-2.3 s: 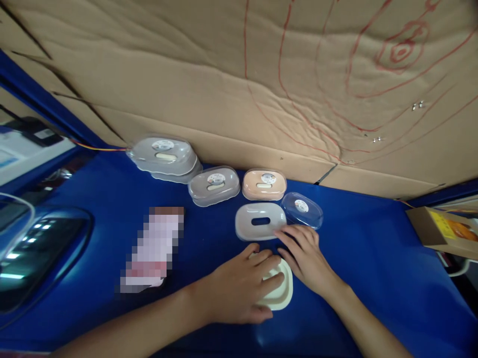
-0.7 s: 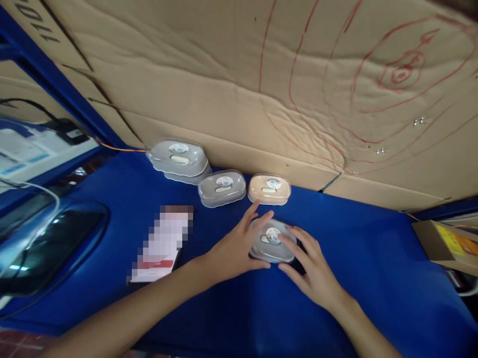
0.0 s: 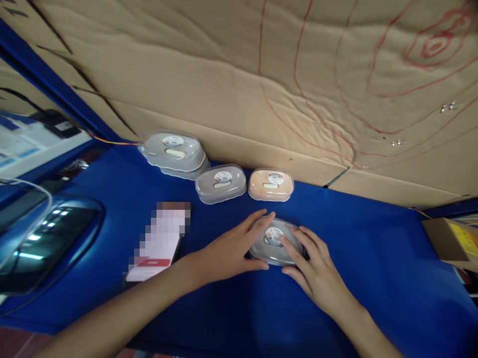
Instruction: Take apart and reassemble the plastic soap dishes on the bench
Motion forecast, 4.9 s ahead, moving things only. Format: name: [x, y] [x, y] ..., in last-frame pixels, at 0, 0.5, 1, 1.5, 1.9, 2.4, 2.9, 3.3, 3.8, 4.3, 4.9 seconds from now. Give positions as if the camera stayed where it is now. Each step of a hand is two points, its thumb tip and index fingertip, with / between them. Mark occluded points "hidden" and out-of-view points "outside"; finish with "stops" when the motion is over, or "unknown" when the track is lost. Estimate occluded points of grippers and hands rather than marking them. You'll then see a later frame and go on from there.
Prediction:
small light grey slotted soap tray: [276, 244] [276, 244] [276, 245] [276, 248] [276, 251] [281, 260] [318, 206] [319, 201] stops
small clear lid with sticker: [278, 241] [277, 241] [277, 242] [276, 245] [276, 248] [281, 257] [318, 202] [319, 196] stops
large grey slotted soap tray: [221, 185] [221, 185] [221, 185] [221, 185] [221, 185] [221, 185] [220, 185] [230, 214] [269, 280] [273, 266] [272, 235]
large clear lid with sticker: [221, 181] [221, 181] [221, 181] [221, 181] [221, 181] [221, 181] [220, 181] [230, 210] [243, 218] [220, 185] [220, 185]
large cream soap dish base: hidden hidden hidden hidden hidden hidden hidden hidden [269, 278] [272, 269] [275, 264]
left hand: [267, 267]/[276, 214] [264, 269]/[274, 214] [263, 268]/[278, 219] [270, 275]/[274, 224] [267, 272]/[273, 226] [269, 284]/[284, 235] [241, 212]/[244, 186] [238, 226]/[246, 211] [250, 234]/[253, 215] [272, 297]/[284, 247] [274, 247]/[272, 233]
right hand: [285, 266]/[280, 239] [283, 266]/[279, 240] [285, 265]/[280, 242] [283, 269]/[283, 237] [281, 271]/[284, 235] [288, 282]/[291, 234] [320, 234]/[330, 211] [304, 240]/[301, 225] [296, 273]/[289, 246] [286, 271]/[277, 255] [296, 270]/[286, 268]

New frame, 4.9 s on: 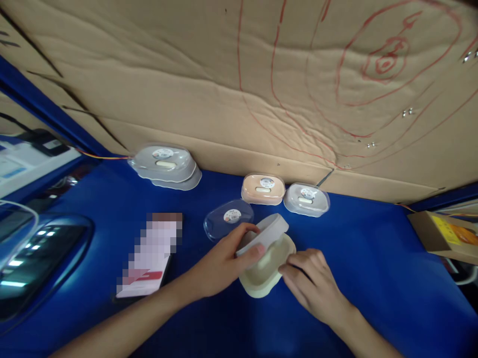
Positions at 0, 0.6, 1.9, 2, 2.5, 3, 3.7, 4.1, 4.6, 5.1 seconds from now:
large grey slotted soap tray: [262, 239] [251, 233] [213, 223] stops
large cream soap dish base: [267, 267] [250, 293] [199, 275] stops
peach slotted soap tray: [263, 191] [263, 191] [269, 214] [270, 223] [272, 230] [279, 272] [270, 270] [280, 279] [302, 249] [264, 224]
small clear lid with sticker: [264, 187] [264, 187] [270, 211] [272, 220] [275, 209] [268, 212] [264, 205] stops
small cream soap dish base: hidden hidden hidden hidden hidden [280, 268] [275, 265] [279, 275] [285, 286] [280, 298]
left hand: [264, 250]/[263, 238] [263, 285]/[267, 244] [252, 236]/[251, 216] [253, 238]/[254, 217] [258, 251]/[262, 214] [272, 310]/[287, 293] [268, 293]/[270, 244] [267, 305]/[280, 253] [271, 314]/[273, 299] [270, 326]/[267, 328]
right hand: [287, 272]/[278, 271] [258, 333]/[262, 305] [274, 227]/[269, 209] [274, 239]/[267, 212] [273, 227]/[274, 203] [268, 228]/[262, 208] [274, 295]/[266, 244] [282, 305]/[275, 255] [305, 261]/[299, 233] [284, 258]/[283, 251]

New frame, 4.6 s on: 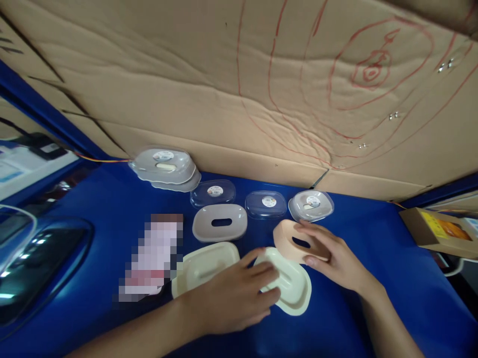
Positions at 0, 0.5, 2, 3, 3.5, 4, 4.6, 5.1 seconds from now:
small light grey slotted soap tray: [311, 208] [311, 208] [314, 212] [275, 267] [280, 294] [281, 293] [278, 282] [285, 269]
small clear lid with sticker: [311, 204] [311, 204] [315, 207] [278, 260] [311, 218] [300, 195] stops
small cream soap dish base: hidden hidden hidden hidden [283, 289] [283, 290] [280, 281] [286, 270]
peach slotted soap tray: [300, 243] [265, 218] stops
small cream soap dish base: [285, 281] [280, 293] [271, 256] stops
left hand: [272, 308]/[274, 293] [271, 320]/[269, 321] [253, 289]/[265, 261] [277, 298]/[264, 235] [278, 343]/[273, 254] [281, 348]/[277, 257] [278, 328]/[268, 246] [276, 318]/[264, 238]
right hand: [304, 257]/[298, 230] [284, 254]/[282, 248] [311, 227]/[306, 211] [290, 299]/[287, 246] [317, 232]/[317, 219] [311, 232]/[305, 223] [307, 261]/[298, 225] [294, 321]/[280, 254]

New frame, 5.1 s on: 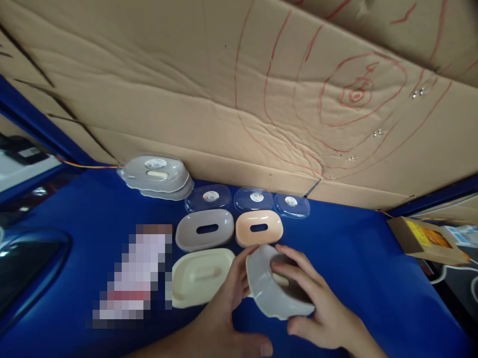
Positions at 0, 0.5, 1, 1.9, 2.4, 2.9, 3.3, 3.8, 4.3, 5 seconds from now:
small light grey slotted soap tray: [279, 283] [310, 240] [303, 234] stops
small cream soap dish base: [279, 284] [273, 306] [278, 327] [320, 284] [316, 276] [322, 274] stops
large grey slotted soap tray: [205, 229] [205, 229] [205, 229] [205, 229] [205, 229] [208, 225] [208, 222] [210, 272] stops
large clear lid with sticker: [208, 199] [208, 199] [208, 199] [208, 199] [208, 199] [208, 199] [208, 199] [208, 199] [212, 196] [206, 261]
left hand: [269, 338]/[257, 250] outside/[264, 262] outside/[284, 288] [263, 316]/[280, 311] [242, 281]/[262, 274] [217, 244]/[221, 214] [216, 240]/[216, 207] [214, 287]/[222, 252] [223, 215]/[222, 188] [212, 276]/[223, 233]
right hand: [287, 340]/[273, 267] [311, 261]/[308, 236] [302, 249]/[299, 224] [323, 315]/[309, 267] [319, 293]/[303, 273] [290, 293]/[278, 280] [272, 302]/[261, 289] [279, 295]/[262, 285] [275, 296]/[265, 285] [274, 303]/[262, 288]

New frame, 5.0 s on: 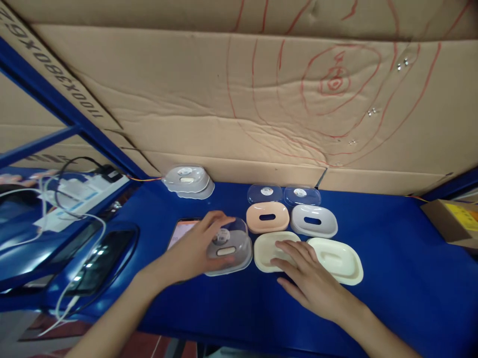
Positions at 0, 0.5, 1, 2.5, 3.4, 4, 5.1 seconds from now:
large grey slotted soap tray: [226, 252] [233, 255] [235, 256] [222, 210] stops
large clear lid with sticker: [225, 242] [233, 251] [235, 251] [222, 207] stops
peach slotted soap tray: [267, 217] [267, 217] [267, 217] [270, 218] [271, 253] stops
small clear lid with sticker: [265, 194] [265, 194] [265, 194] [265, 194] [265, 194] [274, 206] [272, 251]
left hand: [230, 253]/[236, 220] [242, 270]/[244, 237] [250, 267]/[248, 238] [274, 232]/[274, 209] [279, 248]/[277, 216] [275, 220]/[280, 199] [272, 274]/[283, 248]
right hand: [283, 278]/[271, 265] [280, 279]/[269, 265] [278, 279]/[268, 265] [276, 279]/[270, 274] [285, 265]/[281, 261] [279, 274]/[275, 271] [288, 263]/[282, 251]

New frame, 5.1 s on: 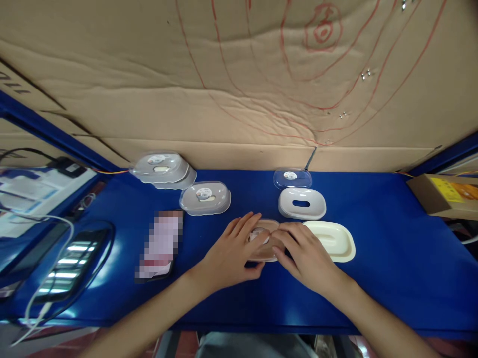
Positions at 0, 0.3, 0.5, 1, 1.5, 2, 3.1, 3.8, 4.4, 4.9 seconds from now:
small light grey slotted soap tray: [302, 204] [302, 204] [302, 204] [302, 204] [302, 204] [302, 204] [302, 204] [302, 204] [296, 206] [278, 214]
small cream soap dish base: [329, 241] [329, 241] [329, 241] [329, 241] [329, 241] [329, 241] [329, 241] [329, 241] [317, 245] [263, 231]
large grey slotted soap tray: [205, 200] [205, 200] [205, 200] [205, 200] [205, 200] [205, 200] [205, 200] [201, 198] [208, 183] [208, 183]
large clear lid with sticker: [205, 196] [205, 196] [205, 196] [205, 196] [205, 196] [205, 196] [205, 196] [201, 195] [208, 180] [208, 180]
peach slotted soap tray: [261, 242] [261, 242] [262, 239] [265, 233] [261, 231] [258, 237] [257, 227] [250, 179] stops
small clear lid with sticker: [260, 238] [261, 238] [261, 235] [264, 229] [260, 227] [257, 234] [256, 223] [251, 175] stops
left hand: [260, 260]/[271, 233] [264, 262]/[270, 231] [263, 256]/[270, 230] [266, 251]/[273, 224] [265, 253]/[272, 220] [258, 260]/[267, 225] [258, 245]/[264, 217] [244, 218]/[240, 192] [302, 297]/[311, 263] [259, 242]/[259, 227]
right hand: [275, 249]/[269, 238] [272, 260]/[266, 234] [271, 257]/[265, 235] [270, 254]/[272, 237] [271, 249]/[271, 226] [273, 255]/[267, 227] [273, 241]/[262, 217] [304, 216]/[308, 219] [304, 220]/[299, 212] [287, 232]/[278, 225]

